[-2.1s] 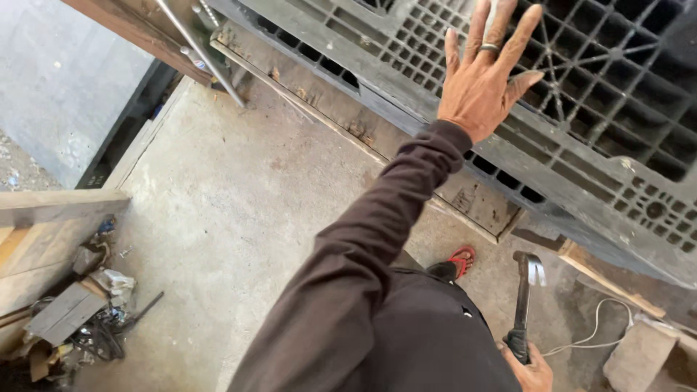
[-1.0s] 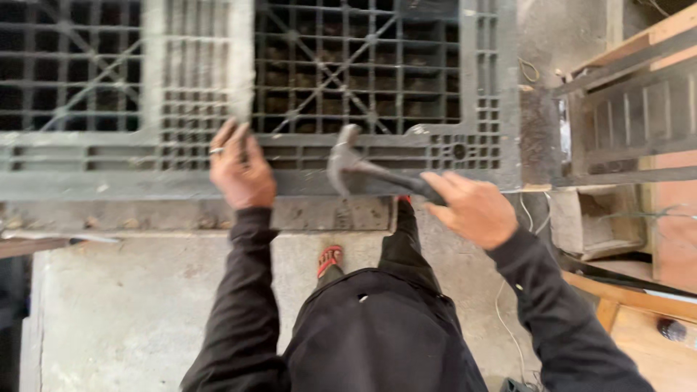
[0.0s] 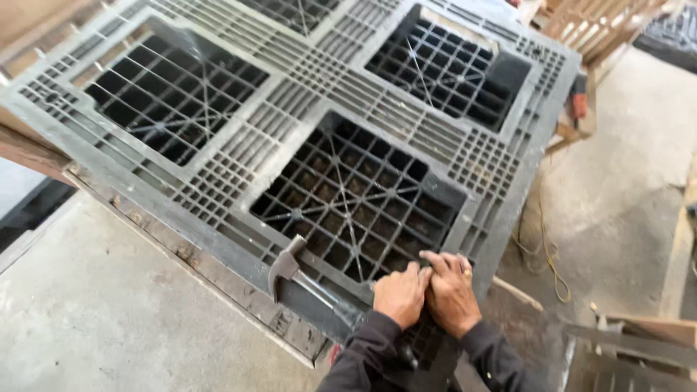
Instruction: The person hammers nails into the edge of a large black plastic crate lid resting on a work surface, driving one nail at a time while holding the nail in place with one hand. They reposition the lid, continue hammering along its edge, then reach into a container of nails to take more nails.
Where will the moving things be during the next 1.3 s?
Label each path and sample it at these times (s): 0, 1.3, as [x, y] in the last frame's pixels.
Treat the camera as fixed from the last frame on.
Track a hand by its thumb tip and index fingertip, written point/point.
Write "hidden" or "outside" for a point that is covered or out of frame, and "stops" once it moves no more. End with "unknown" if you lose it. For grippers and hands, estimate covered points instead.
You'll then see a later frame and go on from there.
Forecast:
left hand: [429, 276]/[422, 274] [403, 224]/[397, 247]
right hand: [424, 278]/[425, 268] [400, 227]/[397, 228]

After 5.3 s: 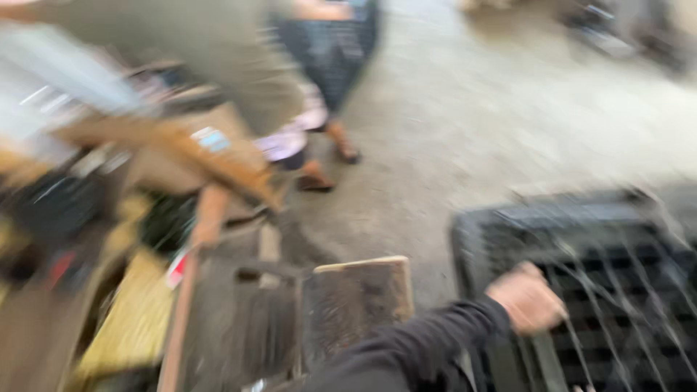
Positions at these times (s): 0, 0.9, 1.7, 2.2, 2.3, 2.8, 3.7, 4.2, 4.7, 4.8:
left hand: [553, 310]/[542, 315] outside outside outside outside outside outside outside outside outside
right hand: [584, 380]/[600, 368] outside outside outside outside outside outside outside outside outside

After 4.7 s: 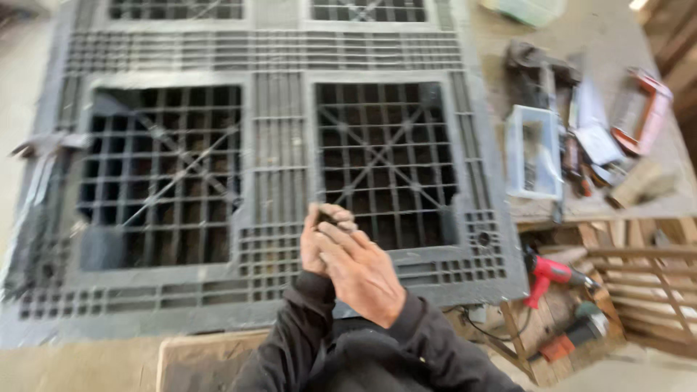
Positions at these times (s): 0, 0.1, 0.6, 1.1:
handful of metal nails: [326, 220] [313, 218] [225, 236] [119, 272]
left hand: [315, 200]/[330, 210] [318, 210]/[328, 214] [211, 216]/[230, 221] [106, 260]/[115, 243]
right hand: [328, 263]/[318, 238] [313, 260]/[301, 243] [202, 262]/[197, 250] [161, 265]/[153, 258]

